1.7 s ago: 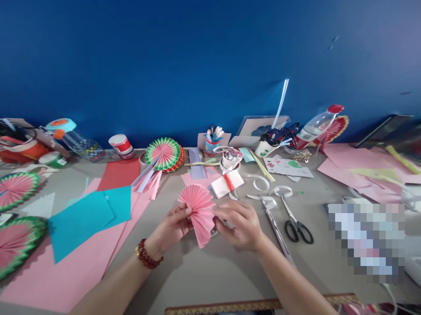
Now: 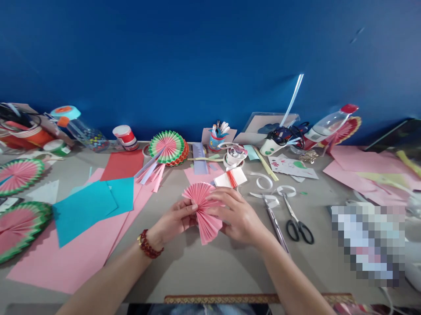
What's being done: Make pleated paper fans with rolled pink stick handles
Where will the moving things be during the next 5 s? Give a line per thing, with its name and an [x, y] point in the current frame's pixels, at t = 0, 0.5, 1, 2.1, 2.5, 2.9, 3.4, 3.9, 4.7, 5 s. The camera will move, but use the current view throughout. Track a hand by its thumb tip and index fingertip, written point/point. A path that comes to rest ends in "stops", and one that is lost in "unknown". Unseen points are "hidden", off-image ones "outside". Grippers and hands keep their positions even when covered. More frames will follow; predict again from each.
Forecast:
pink pleated paper fan with striped edge: [204, 210] [206, 213] [204, 211] [201, 202] [199, 199] [190, 227] [199, 203] [200, 202] [196, 204] [194, 206]
left hand: [198, 205]/[194, 207] [200, 209]/[200, 208] [198, 205]/[195, 206] [193, 200]/[194, 197] [192, 200]/[193, 196] [194, 214]/[207, 228] [188, 198]/[197, 203] [194, 201]/[199, 203] [195, 204]/[198, 204] [196, 207]/[201, 203]
right hand: [218, 214]/[207, 213] [217, 214]/[204, 214] [218, 214]/[203, 214] [218, 203]/[215, 188] [221, 203]/[217, 188] [212, 216]/[211, 184] [213, 201]/[214, 190] [215, 205]/[217, 179] [204, 214]/[204, 197] [205, 213]/[202, 201]

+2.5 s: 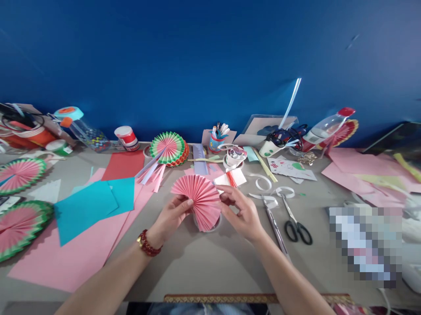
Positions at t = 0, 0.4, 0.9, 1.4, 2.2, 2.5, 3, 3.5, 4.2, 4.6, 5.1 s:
pink pleated paper fan with striped edge: [199, 199] [190, 226] [199, 203] [200, 202] [196, 204] [195, 205] [196, 209] [202, 210] [205, 206] [207, 210] [205, 217]
left hand: [192, 200]/[193, 196] [194, 213]/[206, 228] [188, 198]/[197, 203] [194, 201]/[199, 203] [195, 204]/[198, 204] [196, 207]/[201, 203] [198, 217]/[195, 187] [203, 218]/[207, 206] [202, 214]/[202, 210] [206, 220]/[204, 211] [206, 228]/[206, 195]
right hand: [221, 203]/[216, 188] [212, 216]/[211, 184] [213, 201]/[214, 191] [214, 205]/[217, 179] [204, 213]/[204, 197] [205, 212]/[202, 201] [206, 212]/[201, 210] [208, 210]/[204, 209] [209, 206]/[207, 203] [209, 207]/[208, 210] [205, 214]/[202, 220]

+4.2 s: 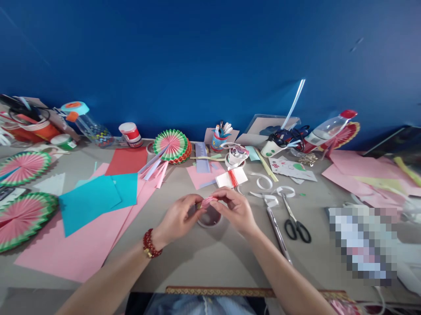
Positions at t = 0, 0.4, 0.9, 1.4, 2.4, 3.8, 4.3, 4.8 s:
pink pleated paper fan with striped edge: [207, 202] [209, 205] [207, 213] [193, 200] [187, 200] [195, 206] [194, 202] [190, 198]
white double-sided tape roll: [210, 214] [210, 214] [210, 214] [210, 214] [211, 196] [204, 186] [201, 185] [200, 184]
left hand: [204, 209]/[205, 206] [209, 215]/[207, 207] [208, 223]/[209, 191] [198, 202]/[204, 193] [190, 199]/[197, 193] [196, 205]/[203, 202] [195, 202]/[201, 200] [194, 198]/[198, 197]
right hand: [212, 202]/[210, 199] [212, 202]/[211, 205] [208, 209]/[205, 215] [221, 196]/[218, 193] [216, 199]/[213, 191] [217, 197]/[219, 189] [224, 193]/[225, 190] [222, 196]/[221, 189]

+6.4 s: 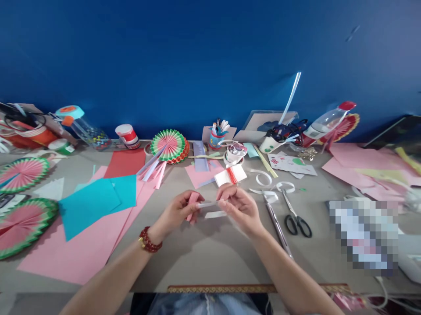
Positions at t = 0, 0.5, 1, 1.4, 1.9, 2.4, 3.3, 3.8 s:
pink pleated paper fan with striped edge: [193, 204] [202, 214] [203, 218] [203, 219] [203, 220] [203, 221] [203, 216] [203, 216]
white double-sided tape roll: [214, 211] [230, 228] [244, 228] stops
left hand: [201, 201]/[202, 198] [208, 231]/[215, 217] [205, 244]/[219, 220] [205, 241]/[216, 221] [205, 243]/[217, 223] [203, 233]/[217, 219] [207, 231]/[217, 217] [207, 231]/[217, 217]
right hand: [220, 202]/[223, 203] [218, 208]/[220, 209] [213, 212]/[218, 214] [211, 213]/[215, 216] [208, 213]/[213, 216] [208, 212]/[212, 215] [208, 212]/[209, 214] [208, 212]/[208, 214]

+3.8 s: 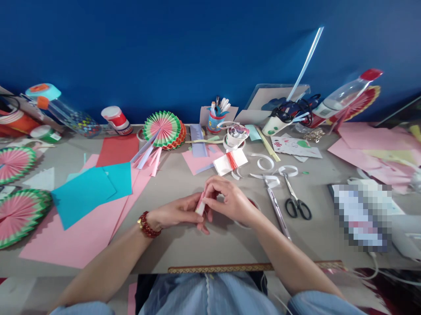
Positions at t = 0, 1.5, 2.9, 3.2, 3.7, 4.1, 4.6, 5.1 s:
pink pleated paper fan with striped edge: [201, 204] [203, 201] [201, 201] [198, 205] [190, 194] [183, 192] [188, 195] [188, 197]
white double-sided tape roll: [245, 214] [245, 214] [245, 214] [245, 214] [225, 202] [201, 182] [199, 174] [200, 177]
left hand: [205, 219]/[216, 204] [209, 204]/[208, 211] [210, 211]/[212, 195] [207, 201]/[209, 205] [196, 191]/[199, 195] [197, 191]/[197, 189] [195, 192]/[199, 191] [194, 196]/[201, 192]
right hand: [206, 200]/[206, 201] [202, 198]/[209, 198] [203, 196]/[208, 195] [212, 197]/[210, 192] [229, 211]/[227, 213] [204, 188]/[201, 182] [208, 187]/[214, 166] [212, 187]/[214, 169]

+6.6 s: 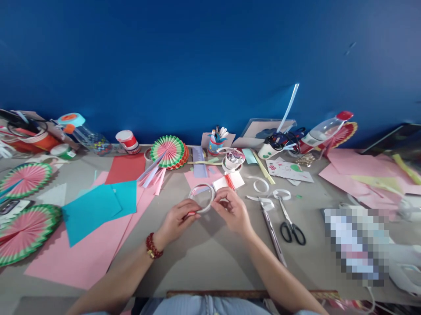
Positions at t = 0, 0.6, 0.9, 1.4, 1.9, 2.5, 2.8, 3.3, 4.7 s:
pink pleated paper fan with striped edge: [191, 214] [188, 210] [186, 208] [184, 205] [184, 206] [184, 209] [183, 210] [181, 215] [172, 223]
white double-sided tape roll: [202, 198] [201, 196] [198, 193] [196, 192] [196, 191] [198, 195] [200, 196] [201, 199] [189, 212]
left hand: [198, 214]/[202, 211] [197, 210]/[198, 212] [194, 206]/[195, 209] [193, 204]/[194, 205] [192, 203]/[193, 205] [193, 202]/[192, 209] [192, 202]/[192, 210] [191, 204]/[191, 212] [183, 218]/[194, 195]
right hand: [213, 203]/[215, 202] [214, 200]/[216, 202] [215, 201]/[215, 195] [211, 205]/[214, 206] [212, 206]/[214, 209] [215, 213]/[216, 217] [217, 210]/[219, 212] [219, 213]/[220, 217] [202, 217]/[203, 185]

